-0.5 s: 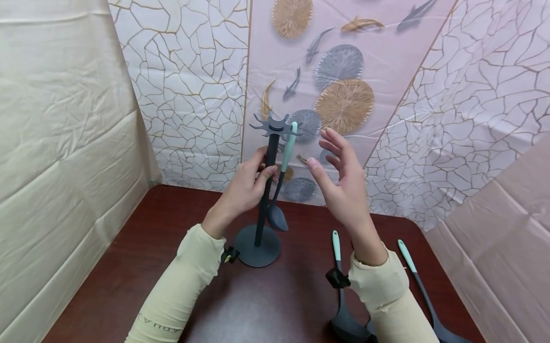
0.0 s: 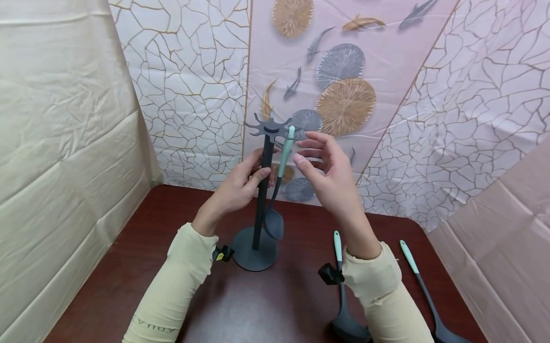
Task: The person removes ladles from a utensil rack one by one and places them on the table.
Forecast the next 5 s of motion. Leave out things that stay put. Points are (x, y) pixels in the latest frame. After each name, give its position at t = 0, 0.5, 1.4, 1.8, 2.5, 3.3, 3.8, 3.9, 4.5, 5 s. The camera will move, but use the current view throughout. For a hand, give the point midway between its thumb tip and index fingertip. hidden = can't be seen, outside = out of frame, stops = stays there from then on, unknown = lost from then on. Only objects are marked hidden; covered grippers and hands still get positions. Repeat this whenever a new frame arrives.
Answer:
dark gray ladle with mint handle: (278, 182) (277, 183) (286, 188) (286, 190) (294, 190) (296, 190) stops
right hand: (305, 146) (290, 152) (291, 157) (292, 161) (298, 163) (300, 160) (302, 160) stops

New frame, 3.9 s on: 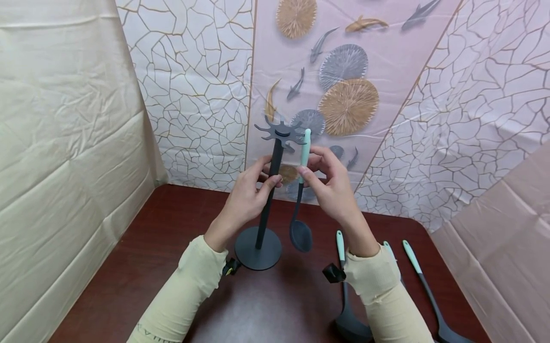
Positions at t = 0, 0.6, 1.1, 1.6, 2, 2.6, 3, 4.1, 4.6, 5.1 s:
dark gray ladle with mint handle: (301, 189) (302, 189) (303, 189) (305, 191) (306, 192) (307, 194) (306, 197) (305, 210) (308, 218) (310, 226)
right hand: (306, 159) (308, 158) (309, 158) (314, 159) (316, 160) (319, 158) (318, 162) (317, 172) (319, 179) (319, 186)

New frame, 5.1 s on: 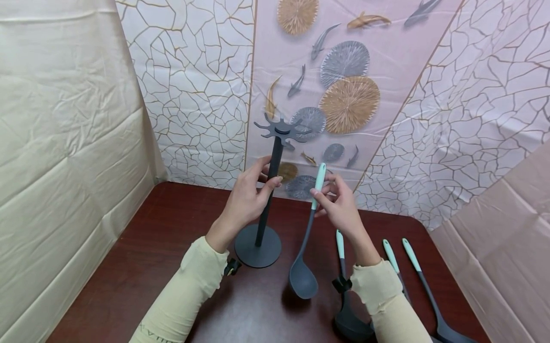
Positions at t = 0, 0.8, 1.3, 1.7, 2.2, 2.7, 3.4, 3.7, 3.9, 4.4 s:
dark gray ladle with mint handle: (310, 224) (309, 233) (310, 241) (311, 248) (311, 257) (311, 263) (309, 271) (308, 273) stops
right hand: (320, 185) (319, 193) (318, 201) (317, 208) (314, 218) (314, 223) (311, 232) stops

